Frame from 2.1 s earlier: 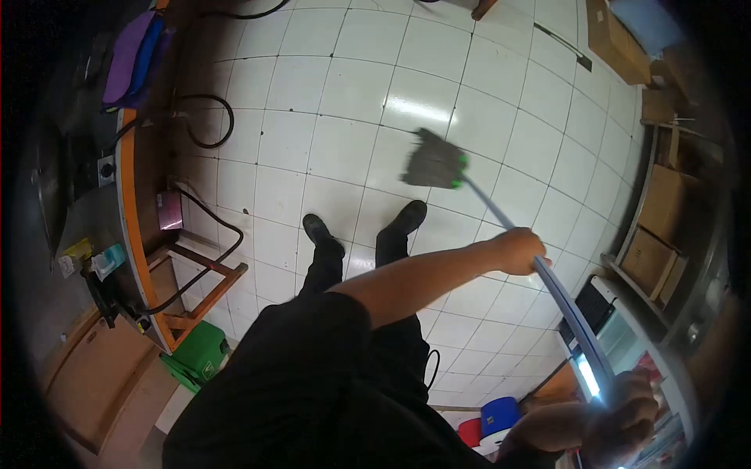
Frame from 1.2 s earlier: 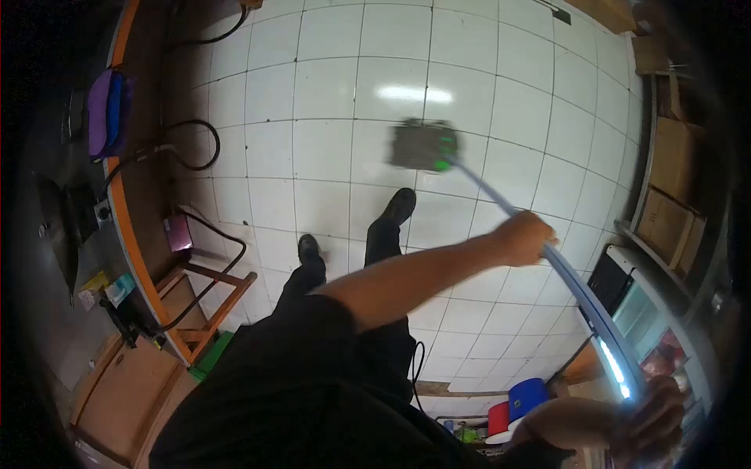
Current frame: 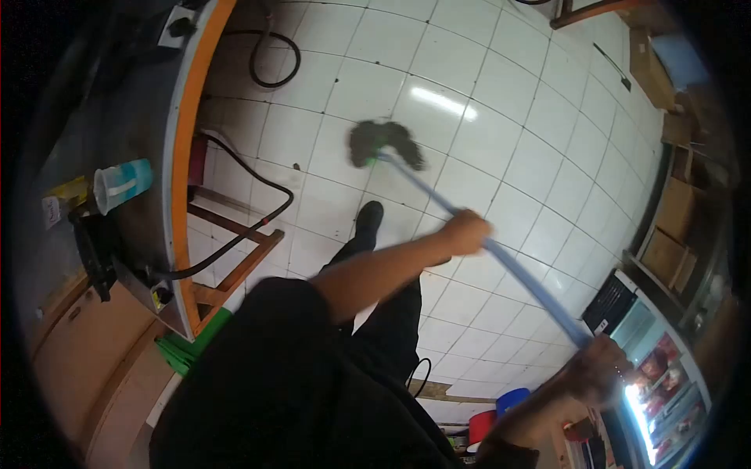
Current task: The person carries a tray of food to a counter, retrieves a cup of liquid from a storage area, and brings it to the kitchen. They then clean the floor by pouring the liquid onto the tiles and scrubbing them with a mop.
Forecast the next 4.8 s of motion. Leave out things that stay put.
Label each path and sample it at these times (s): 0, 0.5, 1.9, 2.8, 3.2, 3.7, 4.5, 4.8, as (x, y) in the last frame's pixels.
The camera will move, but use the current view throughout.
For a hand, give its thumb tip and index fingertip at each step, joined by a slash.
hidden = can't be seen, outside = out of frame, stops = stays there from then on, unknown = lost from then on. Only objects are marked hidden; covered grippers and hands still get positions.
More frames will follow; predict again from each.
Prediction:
string mop with light blue handle: (444, 204) (410, 227) (590, 312) (623, 323) (654, 335) (655, 341) (651, 331) (655, 355)
left hand: (478, 244)/(483, 238) (458, 262)/(457, 260) (556, 295)/(556, 295) (593, 311)/(596, 307) (644, 347)/(644, 346) (642, 334)/(643, 333) (635, 322)/(636, 321) (641, 352)/(643, 350)
right hand: (619, 378)/(600, 384) (554, 463)/(544, 456) (633, 354)/(623, 358) (650, 358)/(645, 361) (669, 393)/(667, 395) (670, 379)/(666, 381) (665, 366)/(661, 367) (669, 389)/(666, 390)

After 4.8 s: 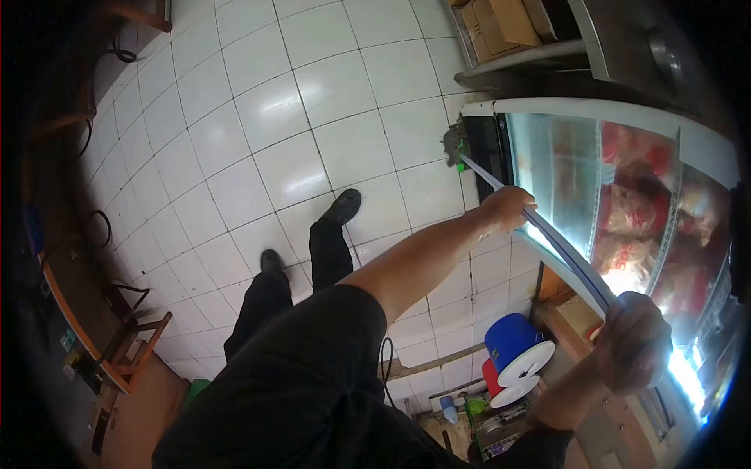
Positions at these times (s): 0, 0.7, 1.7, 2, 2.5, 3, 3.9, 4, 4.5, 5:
string mop with light blue handle: (530, 216) (332, 311) (516, 320) (573, 339) (353, 357) (253, 382) (205, 348) (185, 342) (140, 333) (117, 339)
left hand: (523, 218)/(530, 211) (337, 290)/(337, 286) (478, 296)/(480, 294) (555, 300)/(549, 300) (338, 317)/(336, 315) (296, 363)/(292, 361) (230, 325)/(226, 324) (204, 319)/(200, 319) (165, 328)/(163, 327) (135, 334)/(133, 333)
right hand: (648, 366)/(632, 367) (454, 377)/(447, 381) (600, 362)/(590, 364) (608, 427)/(603, 418) (429, 403)/(423, 403) outside (231, 416)/(246, 418) (205, 382)/(216, 384) (144, 411)/(153, 409) (97, 388)/(102, 394)

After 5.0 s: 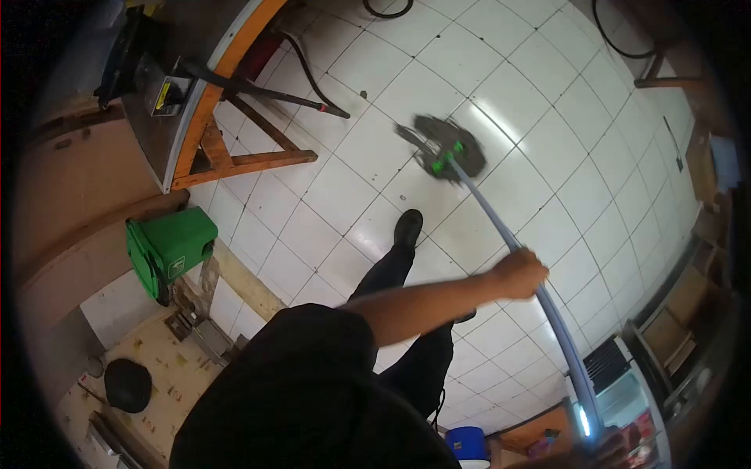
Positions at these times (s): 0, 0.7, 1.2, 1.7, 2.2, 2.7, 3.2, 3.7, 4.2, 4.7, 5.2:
string mop with light blue handle: (507, 237) (455, 285) (356, 349) (225, 264) (210, 250) (179, 216) (198, 223) (194, 258) (172, 253) (165, 270) (195, 301)
clear plastic measuring jug of blue liquid: outside outside outside outside outside outside (162, 22) (299, 360) (314, 358) (313, 351) (357, 402)
left hand: (525, 279)/(529, 276) (486, 304)/(490, 301) (382, 319)/(379, 317) (259, 251)/(257, 248) (209, 240)/(209, 240) (178, 210)/(180, 216) (212, 207)/(209, 210) (205, 252)/(200, 252) (183, 256)/(178, 256) (176, 270)/(172, 273) (213, 304)/(202, 305)
right hand: (624, 412)/(612, 427) outside outside (223, 346)/(232, 352) (100, 158)/(120, 129) outside (142, 54)/(161, 56) (288, 385)/(297, 380) (308, 378)/(315, 378) (309, 373)/(317, 373) (350, 419)/(355, 416)

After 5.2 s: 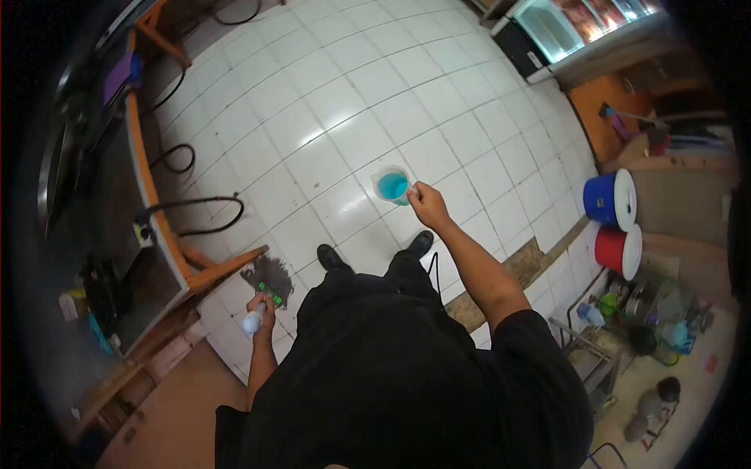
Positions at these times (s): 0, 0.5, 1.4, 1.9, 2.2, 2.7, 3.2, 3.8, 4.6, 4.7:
string mop with light blue handle: (259, 310) (344, 272) (458, 191) (426, 228) (348, 284) (345, 321) (236, 316) (297, 188) (424, 133) (462, 110)
clear plastic measuring jug of blue liquid: (393, 185) (526, 150) (578, 99) (454, 102) (266, 198) (147, 298) stops
left hand: (269, 294)/(266, 307) (356, 264)/(352, 273) (463, 186)/(462, 191) (429, 230)/(426, 233) (353, 283)/(352, 291) (338, 314)/(342, 320) (275, 275)/(273, 276) (323, 184)/(323, 191) (411, 157)/(409, 157) (448, 139)/(446, 135)
right hand: (410, 194)/(416, 195) (530, 154)/(532, 159) (583, 104)/(583, 109) (466, 98)/(469, 105) (280, 182)/(287, 186) (147, 299)/(153, 296) (137, 336)/(159, 321) (305, 161)/(331, 155) (491, 99)/(495, 108) (525, 76)/(529, 86)

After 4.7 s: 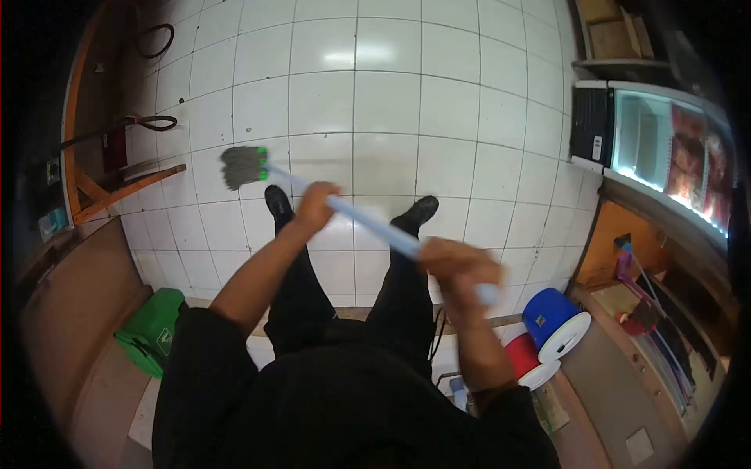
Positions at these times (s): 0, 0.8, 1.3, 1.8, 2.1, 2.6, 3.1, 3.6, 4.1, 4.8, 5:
string mop with light blue handle: (338, 204) (528, 232) (593, 234) (550, 231) (640, 219) (627, 214) (656, 256) (643, 249) (642, 246) (544, 294) (483, 328)
left hand: (340, 202)/(339, 196) (495, 235)/(496, 233) (587, 258)/(586, 256) (505, 228)/(506, 225) (631, 241)/(633, 238) (596, 217)/(597, 213) (637, 258)/(638, 256) (620, 247)/(620, 244) (645, 259)/(643, 256) (538, 275)/(537, 273) (462, 296)/(460, 293)
right hand: (459, 283)/(455, 294) (622, 287)/(612, 294) (679, 332)/(671, 333) (623, 270)/(616, 274) (697, 294)/(692, 297) (676, 260)/(670, 263) (696, 300)/(690, 304) (680, 282)/(674, 286) (697, 289)/(692, 288) (620, 324)/(615, 321) (551, 362)/(549, 360)

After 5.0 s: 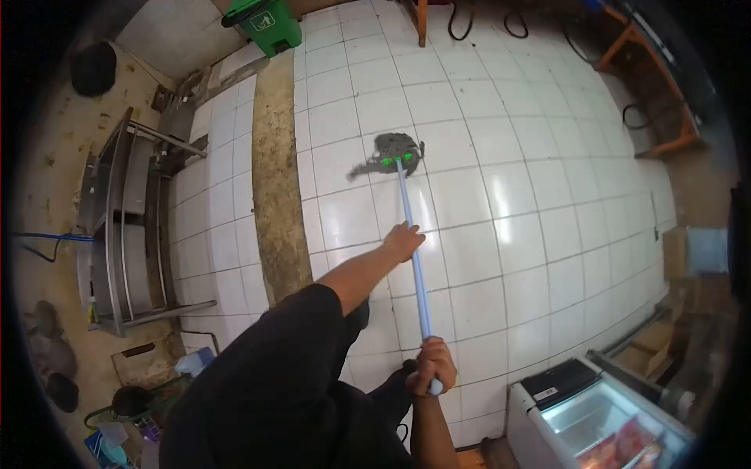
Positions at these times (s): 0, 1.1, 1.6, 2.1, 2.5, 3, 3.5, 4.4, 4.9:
string mop with light blue handle: (414, 252) outside outside (370, 10) (370, 76) (424, 215) (398, 146) outside outside
left hand: (412, 247)/(417, 241) (173, 184)/(172, 187) (359, 12)/(363, 12) (371, 68)/(368, 65) (368, 126)/(363, 119) (405, 268)/(401, 262) (382, 169)/(388, 172) outside outside
right hand: (430, 361)/(424, 363) outside outside outside (300, 1)/(286, 24) (383, 126)/(354, 166) (388, 210)/(366, 205) outside outside

